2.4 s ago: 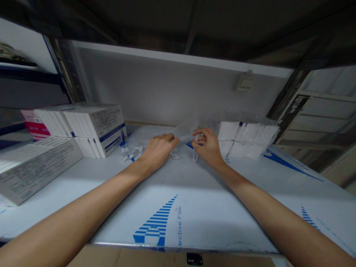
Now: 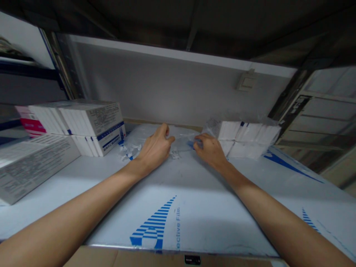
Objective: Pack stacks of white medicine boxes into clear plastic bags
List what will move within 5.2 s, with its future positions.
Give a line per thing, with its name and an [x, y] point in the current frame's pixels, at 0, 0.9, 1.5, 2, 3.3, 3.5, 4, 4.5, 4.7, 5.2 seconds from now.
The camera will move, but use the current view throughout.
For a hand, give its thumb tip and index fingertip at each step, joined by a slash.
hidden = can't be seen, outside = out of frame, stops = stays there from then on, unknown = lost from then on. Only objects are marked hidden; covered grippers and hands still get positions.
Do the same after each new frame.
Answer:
clear plastic bag: [182, 140] [180, 141] [181, 143] [181, 143] [179, 142] [180, 142] [180, 160] [182, 167] [180, 168] [181, 178]
left hand: [167, 142]/[171, 142] [160, 140]/[168, 137] [171, 137]/[165, 142] [168, 141]/[166, 141] [159, 139]/[166, 134] [157, 139]/[165, 132] [164, 168]/[172, 148] [170, 177]/[175, 156] [175, 166]/[176, 154] [27, 168]/[19, 144]
right hand: [197, 142]/[193, 139] [199, 149]/[188, 141] [202, 147]/[191, 142] [198, 143]/[192, 142] [199, 142]/[195, 138] [203, 143]/[194, 134] [206, 167]/[198, 155] [201, 174]/[192, 157] [195, 164]/[191, 153] [79, 170]/[74, 164]

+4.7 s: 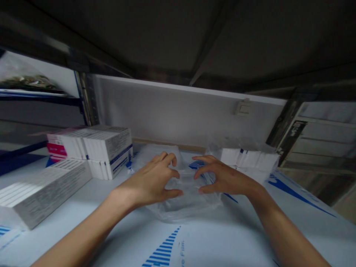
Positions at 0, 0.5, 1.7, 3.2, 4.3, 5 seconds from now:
clear plastic bag: [185, 197] [185, 208] [185, 208] [185, 196] [193, 191] [190, 189]
stack of white medicine boxes: [46, 190] [46, 190] [200, 182] [189, 193] stops
left hand: [180, 196]/[180, 182] [54, 196]/[51, 173] [153, 192]/[181, 180] [151, 200]/[154, 200] [205, 170]/[194, 181] [196, 156]/[194, 164]
right hand: [198, 193]/[194, 180] [98, 200]/[94, 194] [213, 187]/[216, 161] [219, 175]/[214, 161] [201, 157]/[192, 150] [202, 169]/[205, 171]

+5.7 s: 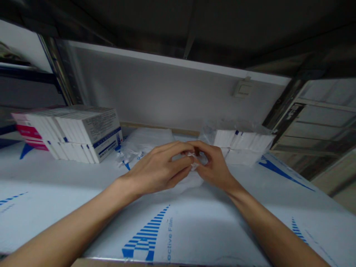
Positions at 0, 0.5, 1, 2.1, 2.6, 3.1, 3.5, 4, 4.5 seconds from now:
clear plastic bag: [186, 177] [190, 173] [181, 177] [306, 124] [263, 122] [261, 119] [263, 121] stops
stack of white medicine boxes: [186, 180] [186, 180] [186, 180] [313, 126] [265, 124] [262, 122] [265, 123] stops
left hand: [191, 164]/[194, 163] [184, 179]/[185, 185] [181, 178]/[173, 185] [233, 138]/[238, 123] [245, 142]/[247, 129] [239, 141]/[245, 126] [176, 145]/[176, 147] [163, 151]/[162, 150] [161, 146]/[160, 147]
right hand: [189, 159]/[184, 149] [189, 147]/[192, 149] [191, 154]/[191, 148] [310, 112]/[322, 100] [255, 112]/[257, 106] [254, 105]/[260, 99] [201, 130]/[195, 127] [177, 157]/[173, 154] [178, 159]/[172, 156]

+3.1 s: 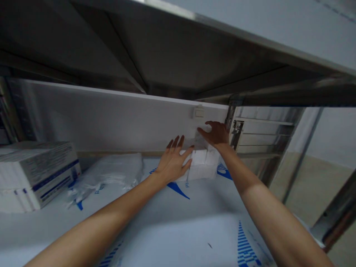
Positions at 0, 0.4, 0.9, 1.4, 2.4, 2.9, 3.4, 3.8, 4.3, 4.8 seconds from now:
clear plastic bag: hidden hidden hidden [123, 174] [138, 171] [142, 170] [145, 171] [145, 172] stops
left hand: [190, 160]/[193, 147] [137, 172]/[139, 174] [125, 180]/[126, 179] [123, 175]/[123, 176] [120, 176]/[130, 171] [124, 176]/[129, 172] [122, 180]/[131, 177] [123, 182]/[130, 180] [116, 181]/[125, 179] [117, 177]/[127, 175]
right hand: [199, 129]/[204, 124] [157, 155]/[152, 153] [139, 185]/[134, 181] [139, 187]/[134, 184] [151, 180]/[142, 175] [158, 173]/[153, 167] [164, 173]/[157, 168] [163, 173]/[155, 170] [163, 176]/[158, 174] [162, 176]/[154, 173]

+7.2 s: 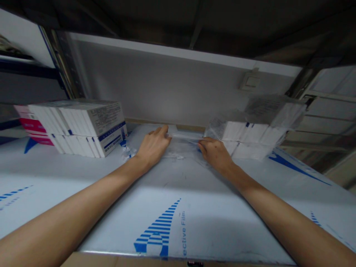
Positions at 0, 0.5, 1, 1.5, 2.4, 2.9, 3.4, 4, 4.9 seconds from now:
clear plastic bag: [185, 146] [185, 146] [186, 145] [184, 143] [193, 172] [187, 175] stops
stack of white medicine boxes: [97, 118] [97, 118] [97, 118] [97, 118] [97, 118] [97, 118] [92, 114] [139, 103] [212, 151]
left hand: [165, 138]/[166, 141] [163, 139]/[168, 139] [168, 138]/[175, 134] [161, 138]/[173, 132] [174, 180]/[181, 165] [184, 150]/[183, 147] [89, 118]/[76, 101] [111, 117]/[118, 94] [184, 170]/[200, 99]
right hand: [200, 145]/[197, 145] [199, 144]/[194, 145] [200, 147]/[193, 142] [200, 148]/[194, 136] [213, 184]/[199, 163] [181, 151]/[182, 151] [119, 126]/[113, 119] [153, 118]/[155, 89] [227, 182]/[220, 140]

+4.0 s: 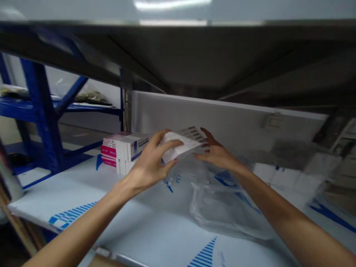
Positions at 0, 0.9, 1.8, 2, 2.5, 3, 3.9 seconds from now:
clear plastic bag: [228, 209] [228, 209] [233, 205] [242, 196] [246, 203] [245, 202] [241, 203]
stack of white medicine boxes: [184, 144] [249, 196] [245, 206] stops
left hand: [174, 158]/[181, 145] [231, 210]/[239, 155] [204, 191]/[202, 189] [209, 169]/[206, 173] [260, 184]/[248, 194] [253, 172]/[244, 181] [248, 169]/[248, 177]
right hand: [194, 157]/[195, 134] [268, 229]/[254, 185] [264, 185]/[263, 184] [274, 169]/[278, 166] [249, 170]/[244, 163] [252, 179]/[250, 180] [251, 176]/[256, 176]

